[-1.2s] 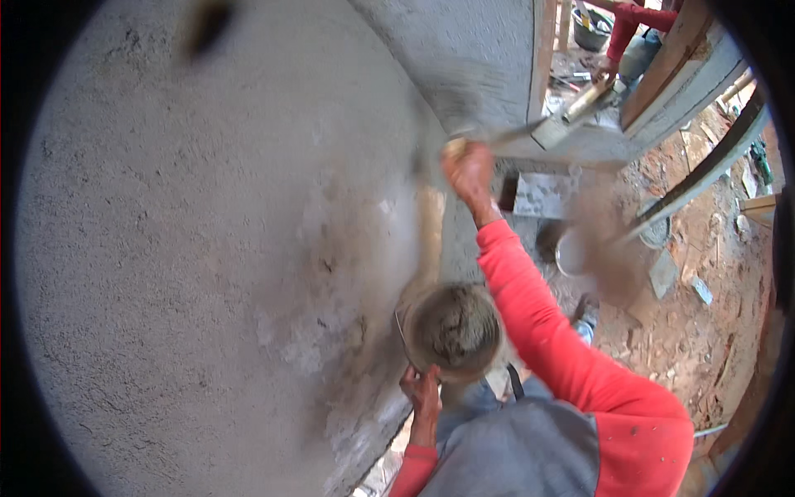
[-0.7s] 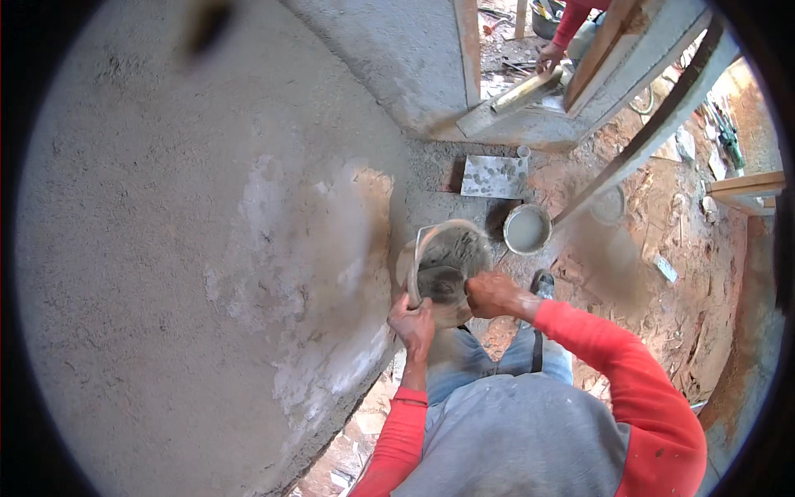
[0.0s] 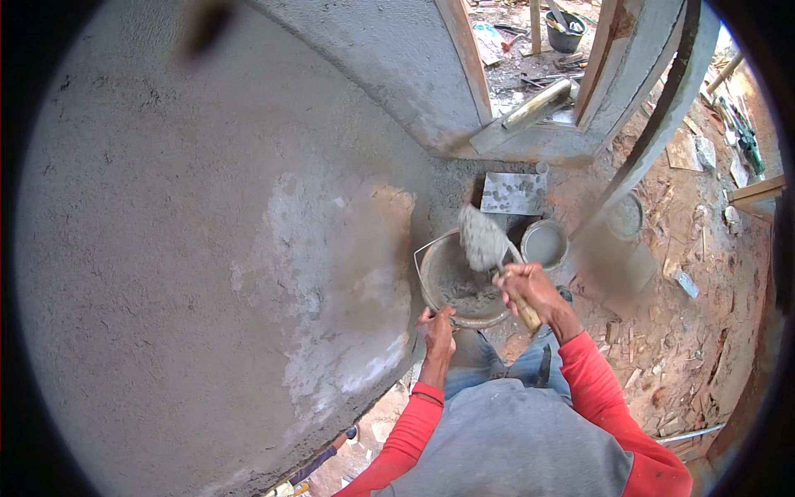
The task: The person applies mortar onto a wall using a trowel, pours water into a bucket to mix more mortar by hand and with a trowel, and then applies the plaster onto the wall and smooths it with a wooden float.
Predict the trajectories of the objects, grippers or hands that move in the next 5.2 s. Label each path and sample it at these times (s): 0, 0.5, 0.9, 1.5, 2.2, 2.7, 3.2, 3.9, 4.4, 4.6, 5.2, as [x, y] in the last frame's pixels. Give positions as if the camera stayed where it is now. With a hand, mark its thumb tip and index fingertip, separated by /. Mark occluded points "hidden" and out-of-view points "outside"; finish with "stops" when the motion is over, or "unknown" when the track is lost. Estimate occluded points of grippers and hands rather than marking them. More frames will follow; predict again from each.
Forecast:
mortar bucket with wire handle: [468, 280] [393, 305] [428, 294] [544, 295] [460, 292] [408, 326] [403, 346] [471, 286] [471, 261] stops
trowel with wooden handle: [499, 263] [499, 132] [460, 289] [543, 273] [487, 306] [519, 203] [384, 137] [488, 302] [483, 275] stops
left hand: [450, 309]/[445, 305] [384, 334]/[382, 333] [412, 319]/[411, 318] [518, 314]/[508, 304] [439, 322]/[434, 319] [392, 356]/[388, 351] [391, 374]/[388, 369] [451, 308]/[449, 307] [453, 276]/[447, 279] [474, 266]/[475, 269] [478, 234]/[490, 233]
right hand: [501, 279]/[500, 288] [431, 110]/[441, 118] [479, 302]/[482, 296] [559, 294]/[562, 287] [488, 335]/[496, 344] [507, 212]/[500, 211] [379, 160]/[387, 161] [511, 301]/[515, 306] [548, 237]/[545, 241] [541, 237]/[534, 238] [497, 220]/[499, 204]

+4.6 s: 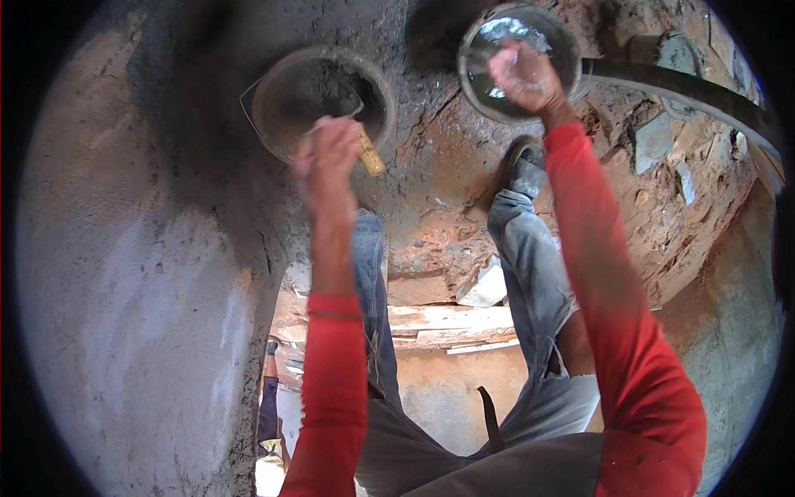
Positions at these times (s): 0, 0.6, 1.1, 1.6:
left hand: [321, 127]/[327, 125] [179, 120]/[328, 48] [340, 397]/[343, 395] [309, 441]/[316, 437]
right hand: [519, 42]/[497, 42] outside unknown

